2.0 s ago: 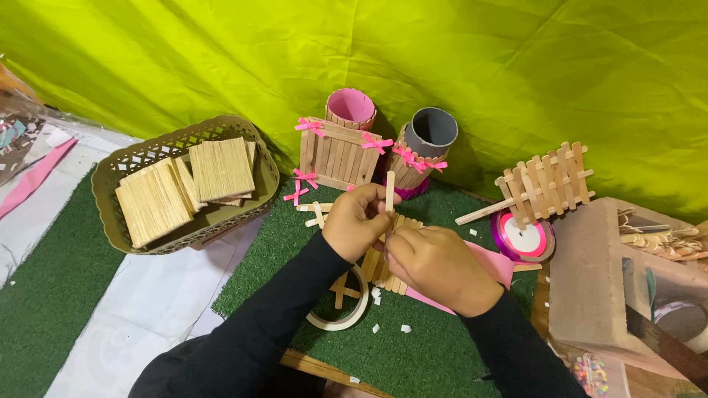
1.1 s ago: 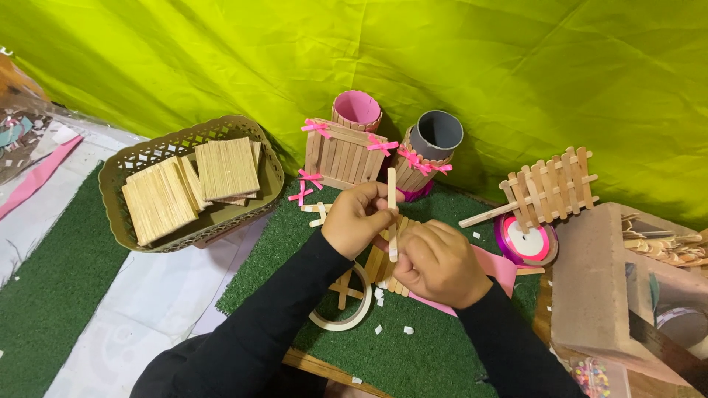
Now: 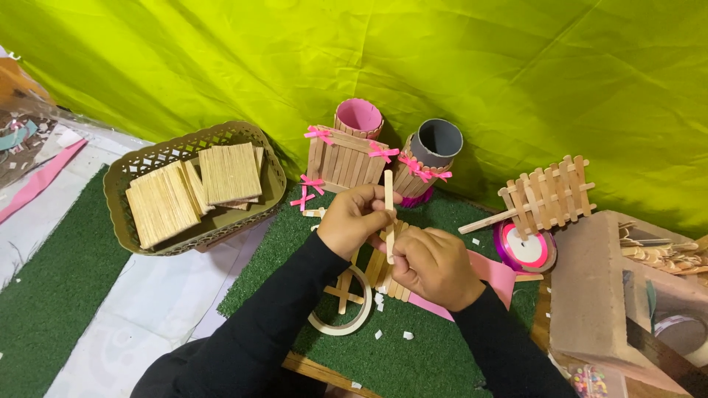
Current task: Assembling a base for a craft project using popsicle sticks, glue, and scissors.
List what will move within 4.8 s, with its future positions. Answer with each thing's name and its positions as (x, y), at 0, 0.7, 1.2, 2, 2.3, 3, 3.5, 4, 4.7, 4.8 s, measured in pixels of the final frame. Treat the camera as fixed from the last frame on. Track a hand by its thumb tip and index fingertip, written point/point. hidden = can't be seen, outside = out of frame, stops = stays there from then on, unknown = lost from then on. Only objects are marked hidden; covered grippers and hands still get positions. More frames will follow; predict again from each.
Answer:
wooden popsicle stick: (389, 217) (385, 208) (385, 210) (419, 266) (427, 290) (423, 278) stops
left hand: (393, 215)/(398, 200) (382, 205)/(386, 191) (382, 206)/(386, 191) (411, 262)/(400, 239) (421, 285)/(411, 262) (402, 289)/(410, 268) stops
right hand: (401, 246)/(399, 258) (391, 246)/(400, 251) (399, 245)/(401, 252) (443, 269)/(434, 248) (437, 279)/(435, 275) (431, 272)/(436, 267) (426, 269)/(429, 263) stops

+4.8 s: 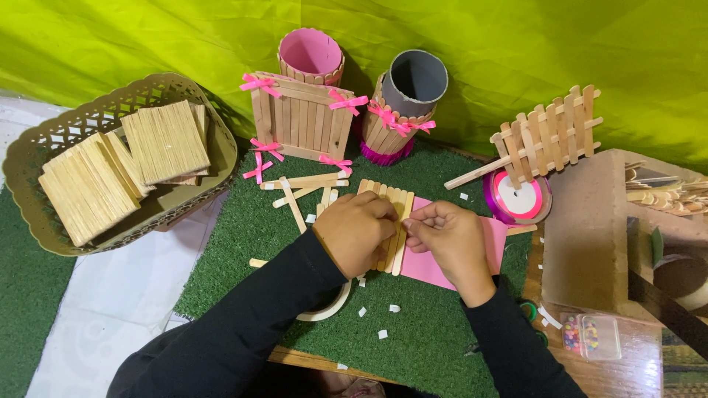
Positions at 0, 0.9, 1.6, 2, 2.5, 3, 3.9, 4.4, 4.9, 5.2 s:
wooden popsicle stick: hidden hidden hidden hidden hidden hidden (323, 196) (412, 237) (409, 225) (408, 224)
left hand: (384, 257)/(389, 234) (384, 258)/(391, 238) (384, 258)/(389, 240) (382, 258)/(387, 230) (350, 178)/(353, 174) (286, 193)/(277, 179) (326, 167)/(324, 162) (422, 190)/(436, 184) (422, 202)/(442, 196) (418, 204)/(436, 198)
right hand: (410, 226)/(412, 221) (411, 229)/(408, 227) (412, 257)/(411, 248) (402, 262)/(406, 256) (403, 256)/(399, 252) (399, 242)/(398, 238) (442, 232)/(439, 230) (464, 214)/(469, 201) (441, 210)/(449, 199) (435, 211)/(441, 198)

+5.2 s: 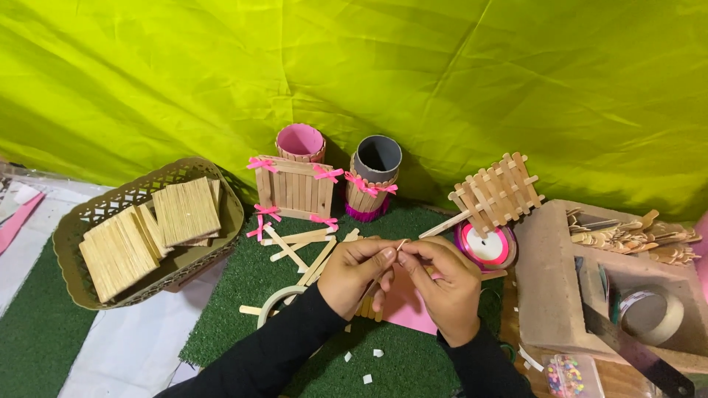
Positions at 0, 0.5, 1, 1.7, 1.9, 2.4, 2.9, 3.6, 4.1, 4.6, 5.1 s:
wooden popsicle stick: (383, 271) (382, 270) (390, 275) (393, 282) (394, 283) (334, 241) (343, 249) (345, 252) (350, 255) (354, 261) (353, 261)
left hand: (390, 254)/(406, 249) (391, 257)/(404, 249) (397, 258)/(409, 249) (398, 264)/(412, 262) (392, 262)/(407, 259) (327, 212)/(339, 195) (342, 223)/(353, 205) (340, 223)/(352, 205) (350, 226)/(361, 208) (354, 230)/(365, 216) (348, 228)/(361, 210)
right hand: (402, 258)/(405, 247) (400, 262)/(405, 255) (412, 249)/(413, 258) (415, 255)/(414, 263) (414, 257)/(416, 266) (360, 321)/(368, 323) (350, 303)/(351, 297) (352, 306)/(356, 304) (363, 298)/(361, 295) (355, 299)/(355, 295) (358, 300)/(360, 301)

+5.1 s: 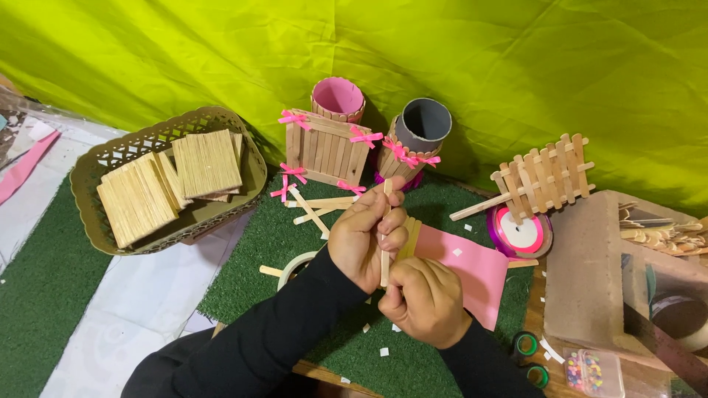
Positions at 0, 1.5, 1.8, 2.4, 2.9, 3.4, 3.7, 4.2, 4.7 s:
wooden popsicle stick: (386, 233) (388, 234) (389, 234) (382, 229) (379, 227) (378, 225) (379, 222) (389, 218) (389, 223)
left hand: (382, 197)/(398, 179) (387, 201)/(401, 182) (388, 200)/(403, 183) (380, 197)/(394, 177) (375, 195)/(387, 175) (371, 194)/(384, 172) (369, 188)/(382, 169) (379, 182)/(394, 162) (383, 189)/(397, 169)
right hand: (390, 276)/(392, 278) (396, 275)/(397, 266) (394, 271)/(399, 270) (389, 287)/(392, 277) (388, 286)/(390, 282) (386, 284)/(391, 273) (389, 280)/(392, 270) (398, 277)/(400, 265) (404, 273)/(406, 264)

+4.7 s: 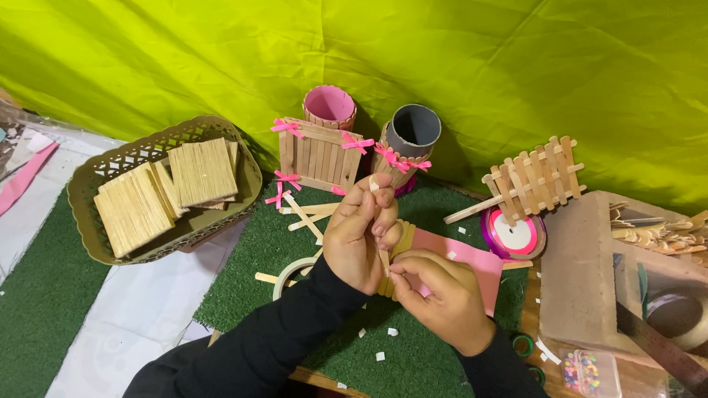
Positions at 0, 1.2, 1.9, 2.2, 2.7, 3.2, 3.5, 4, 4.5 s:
wooden popsicle stick: (379, 229) (381, 237) (396, 240) (423, 257) (423, 268) (412, 266) stops
left hand: (373, 196)/(386, 176) (378, 200)/(396, 182) (385, 203)/(400, 190) (414, 213)/(432, 202) (385, 283)/(398, 249) stops
right hand: (396, 278)/(397, 269) (397, 285)/(401, 281) (423, 263)/(415, 251) (414, 262)/(414, 261) (421, 276)/(431, 260) (414, 277)/(423, 258) stops

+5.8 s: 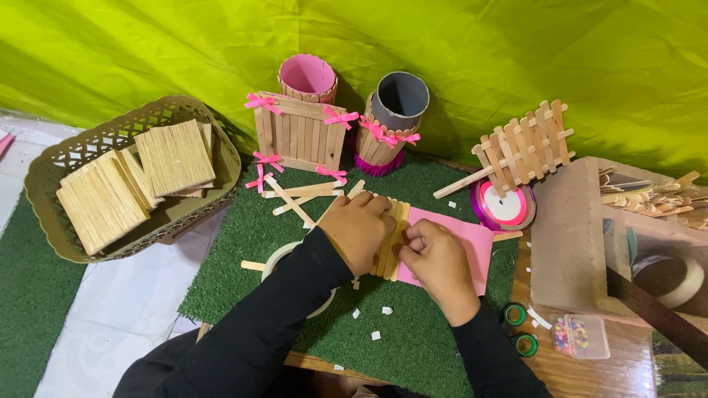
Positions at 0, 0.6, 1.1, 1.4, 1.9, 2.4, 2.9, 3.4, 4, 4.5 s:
wooden popsicle stick: (399, 242) (418, 266) stops
wooden popsicle stick: hidden hidden hidden hidden hidden hidden (336, 204) (366, 192) (383, 239) (379, 251)
left hand: (371, 261)/(383, 225) (370, 261)/(388, 211) (371, 258)/(385, 209) (366, 200)/(373, 188) (350, 249)/(349, 195) (350, 241)/(335, 187) (337, 209)/(323, 188) (372, 176)/(376, 160) (399, 216)/(406, 207) (393, 225)/(401, 222)
right hand: (409, 251)/(407, 237) (426, 230)/(406, 212) (409, 278)/(394, 282) (410, 250)/(387, 244) (359, 277)/(367, 230) (357, 276)/(363, 254) (350, 312)/(363, 309) (426, 213)/(421, 204) (408, 205)/(410, 203) (406, 212)/(409, 214)

